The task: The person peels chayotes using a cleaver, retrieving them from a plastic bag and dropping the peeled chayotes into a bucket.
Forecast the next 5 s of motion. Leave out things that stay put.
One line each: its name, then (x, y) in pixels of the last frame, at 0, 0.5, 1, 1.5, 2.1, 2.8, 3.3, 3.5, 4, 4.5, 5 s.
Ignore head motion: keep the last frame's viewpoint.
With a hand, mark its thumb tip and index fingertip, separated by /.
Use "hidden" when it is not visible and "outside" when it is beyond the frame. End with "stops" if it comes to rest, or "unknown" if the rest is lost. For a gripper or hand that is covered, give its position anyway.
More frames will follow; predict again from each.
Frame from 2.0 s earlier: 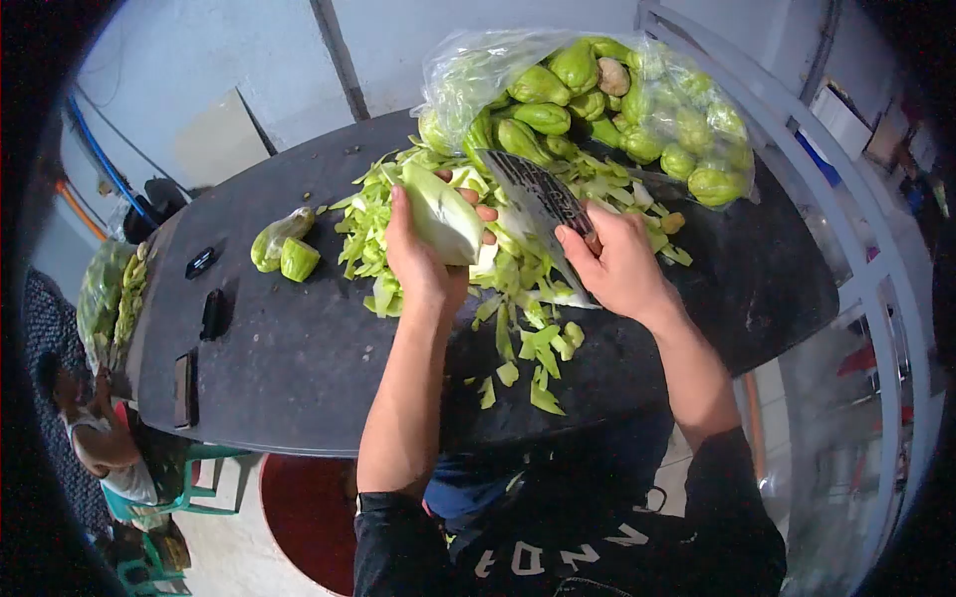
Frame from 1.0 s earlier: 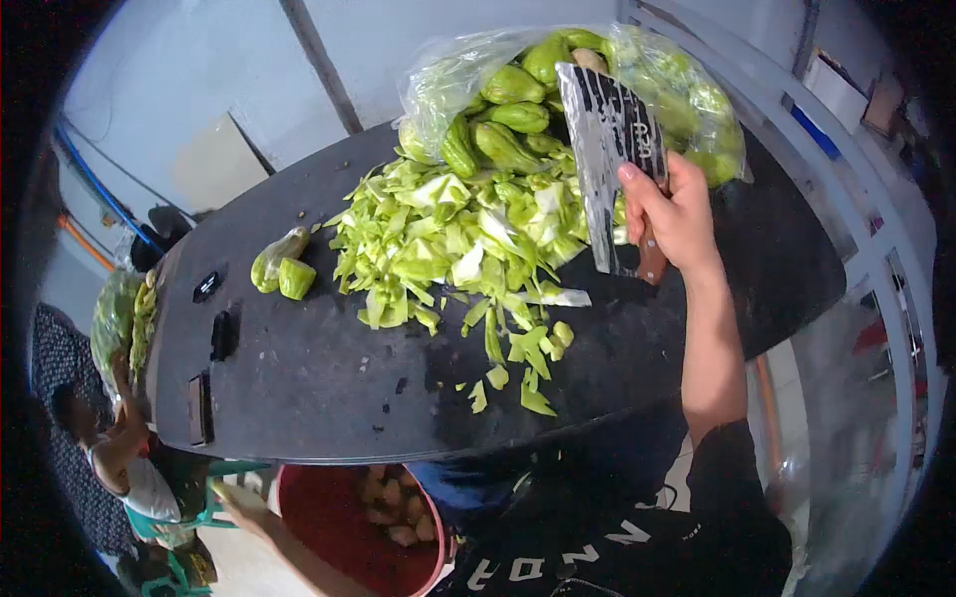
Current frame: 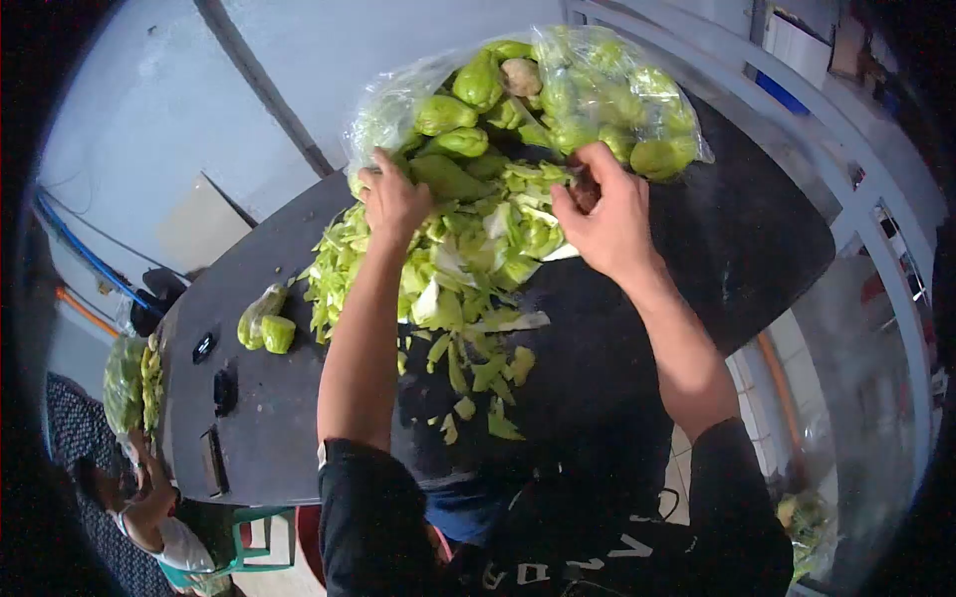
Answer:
cleaver with dark patterned blade: (580, 182) (476, 210) (396, 293) (366, 353) (434, 258) (392, 339) (445, 224) (439, 251) (397, 327) (431, 255) (390, 349)
elongated green chayote: (397, 164) (397, 180) (380, 250) (353, 295) (361, 325) (373, 289) (369, 302) (372, 302) (394, 276) (373, 297) (373, 296)
left hand: (418, 189)/(372, 151) (412, 204)/(367, 170) (392, 285)/(353, 255) (370, 303)/(334, 267) (333, 294)/(358, 264) (386, 302)/(354, 275) (331, 276)/(360, 261) (367, 289)/(379, 281) (415, 314)/(392, 283) (353, 278)/(382, 275) (342, 285)/(382, 270)
right hand: (558, 188)/(572, 170) (514, 249)/(510, 205) (441, 287)/(413, 271) (417, 336)/(385, 323) (472, 268)/(448, 242) (433, 321)/(413, 307) (484, 241)/(474, 224) (475, 266)/(458, 242) (444, 319)/(421, 303) (472, 272)/(463, 254) (428, 339)/(409, 323)

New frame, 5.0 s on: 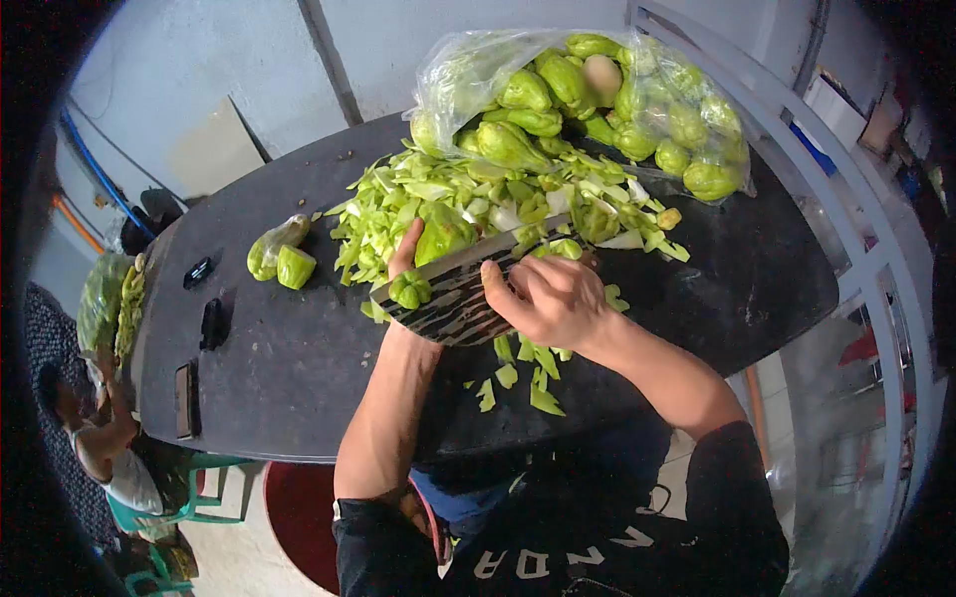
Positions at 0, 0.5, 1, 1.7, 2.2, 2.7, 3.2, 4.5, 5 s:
cleaver with dark patterned blade: (463, 296) (493, 254) (494, 256) (506, 218) (471, 283) (499, 255) (517, 213) (498, 236) (500, 217)
elongated green chayote: (442, 239) (427, 251) (437, 251) (434, 250) (435, 235) (429, 256) (426, 244) (431, 251) (417, 248)
left hand: (412, 219)/(461, 213) (401, 219)/(439, 212) (405, 221)/(444, 209) (408, 216)/(435, 213) (400, 221)/(449, 215) (395, 217)/(435, 200) (391, 220)/(430, 203) (400, 222)/(439, 203) (378, 229)/(421, 210)
right hand: (507, 292)/(493, 271) (530, 261)/(520, 246) (536, 261)/(526, 246) (552, 241)/(551, 223) (517, 290)/(503, 257) (533, 272)/(531, 250) (556, 241)/(552, 219) (545, 261)/(534, 236) (549, 248)/(542, 218)

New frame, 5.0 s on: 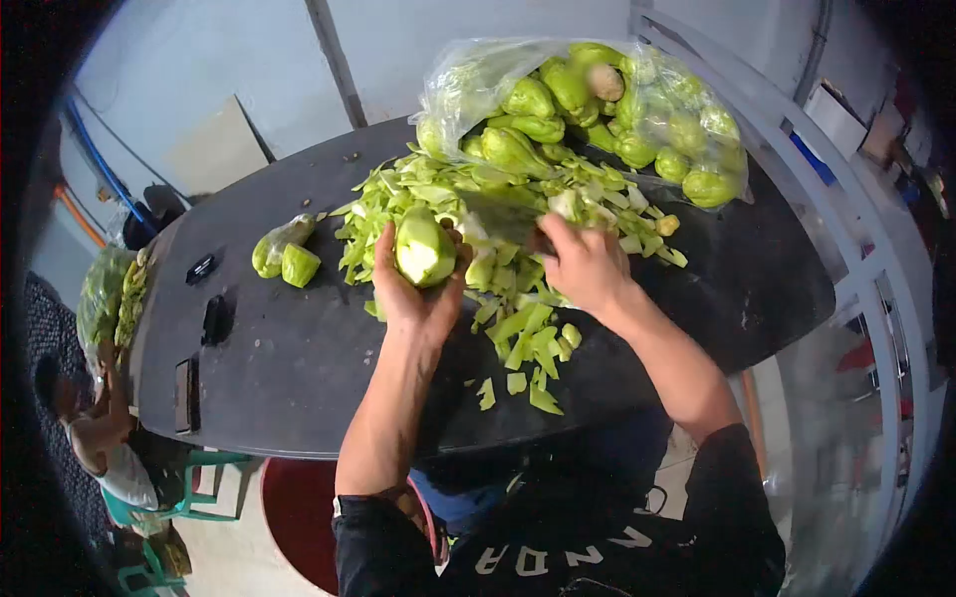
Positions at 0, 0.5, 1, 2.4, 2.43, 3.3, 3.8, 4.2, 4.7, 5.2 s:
cleaver with dark patterned blade: (503, 219) (460, 292) (493, 258) (503, 235) (503, 226) (460, 306) (469, 293) (486, 260) (514, 219) (455, 306)
elongated green chayote: (423, 248) (432, 240) (426, 251) (442, 250) (443, 250) (436, 246) (433, 238) (439, 250) (456, 253) (428, 248)
left hand: (385, 228)/(427, 211) (390, 224)/(445, 222) (388, 220)/(429, 205) (402, 221)/(449, 208) (405, 223)/(453, 210) (396, 230)/(448, 222) (395, 227)/(443, 218) (404, 229)/(447, 215) (417, 228)/(462, 209) (388, 231)/(439, 221)
right hand: (550, 250)/(544, 222) (514, 289)/(499, 262) (537, 278)/(523, 243) (541, 254)/(542, 232) (543, 252)/(545, 229) (517, 298)/(498, 277) (520, 300)/(503, 268) (535, 273)/(524, 252) (553, 246)/(549, 230) (511, 304)/(493, 275)

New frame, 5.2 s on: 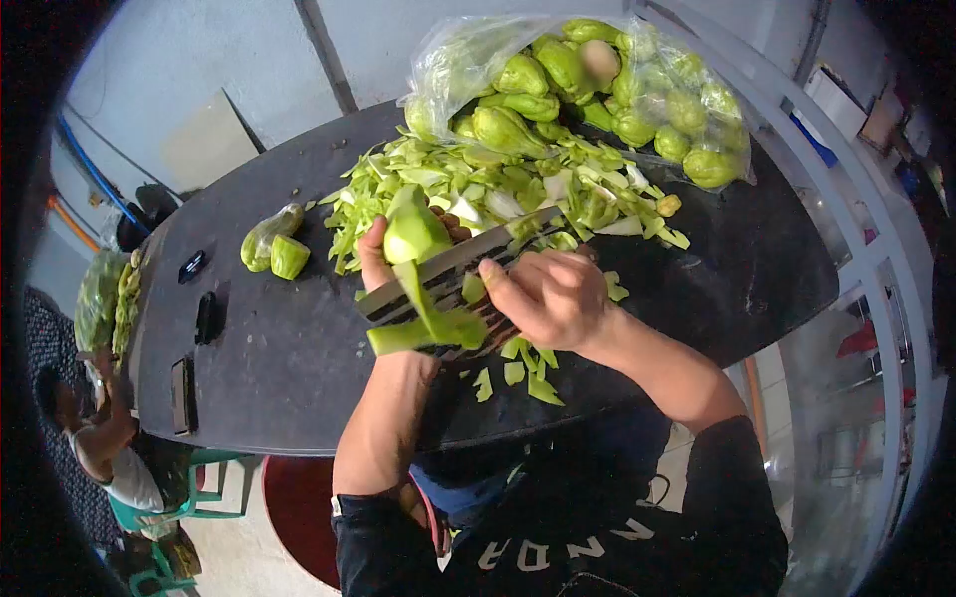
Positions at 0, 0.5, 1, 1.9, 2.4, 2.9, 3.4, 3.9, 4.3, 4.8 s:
cleaver with dark patterned blade: (445, 296) (470, 256) (475, 257) (457, 278) (483, 248) (490, 231) (475, 255) (473, 254) (481, 247) (516, 191)
elongated green chayote: (415, 234) (419, 222) (424, 217) (421, 226) (427, 231) (442, 246) (413, 233) (414, 230) (421, 238) (438, 235)
left hand: (372, 218)/(426, 206) (380, 219)/(434, 201) (391, 227)/(437, 205) (382, 220)/(426, 203) (392, 211)/(441, 200) (407, 216)/(443, 196) (380, 219)/(417, 199) (383, 212)/(426, 205) (389, 209)/(426, 197) (406, 209)/(442, 200)
right hand: (505, 292)/(485, 261) (522, 270)/(514, 244) (519, 275)/(524, 255) (513, 275)/(499, 255) (530, 265)/(515, 239) (536, 252)/(532, 227) (524, 264)/(513, 243) (520, 264)/(512, 238) (514, 270)/(516, 245) (555, 227)/(555, 200)

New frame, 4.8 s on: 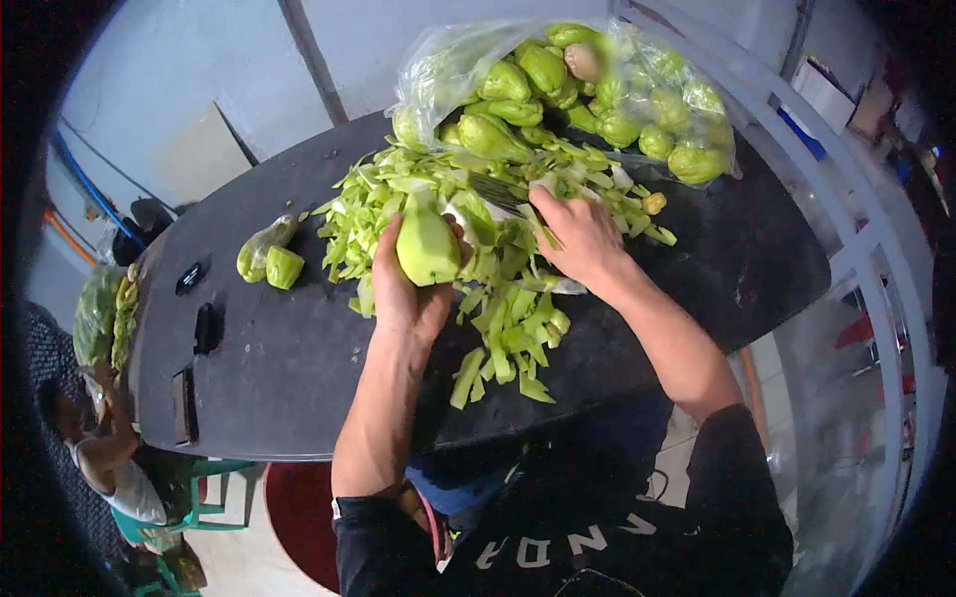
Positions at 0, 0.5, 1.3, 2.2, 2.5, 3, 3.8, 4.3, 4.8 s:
cleaver with dark patterned blade: (500, 196) (439, 288) (474, 244) (436, 296) (450, 274) (467, 252) (443, 284) (455, 260) (467, 249)
elongated green chayote: (426, 240) (409, 239) (419, 244) (409, 245) (405, 239) (402, 245) (405, 238) (398, 239) (395, 248)
left hand: (394, 216)/(429, 207) (376, 222)/(418, 217) (386, 218)/(425, 204) (376, 225)/(417, 216) (374, 227)/(412, 213) (370, 223)/(406, 205) (374, 225)/(412, 212) (372, 225)/(408, 203) (361, 213)/(405, 184)
right hand: (540, 229)/(538, 202) (491, 285)/(479, 266) (511, 255)/(509, 238) (489, 289)/(475, 269) (497, 274)/(488, 256) (508, 262)/(499, 239) (495, 277)/(482, 259) (505, 263)/(495, 245) (508, 262)/(500, 237)

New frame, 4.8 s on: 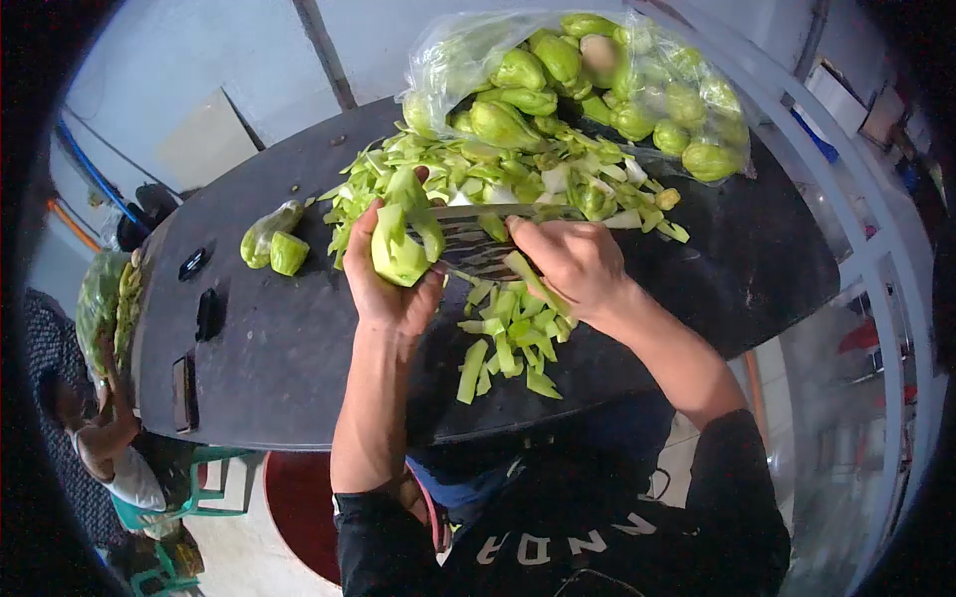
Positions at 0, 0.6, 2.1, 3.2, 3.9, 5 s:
cleaver with dark patterned blade: (478, 239) (485, 201) (507, 189) (527, 174) (495, 214) (525, 183)
elongated green chayote: (403, 236) (412, 228) (443, 233) (418, 227) (466, 190) (474, 207)
left hand: (369, 199)/(416, 170) (375, 202)/(419, 184) (416, 200)/(466, 198) (385, 198)/(406, 196) (434, 156)/(453, 153) (466, 199)/(463, 164)
right hand: (520, 254)/(513, 227) (532, 235)/(535, 210) (551, 225)/(549, 201) (551, 199)/(557, 192) (519, 235)/(519, 230) (520, 247)/(524, 238)

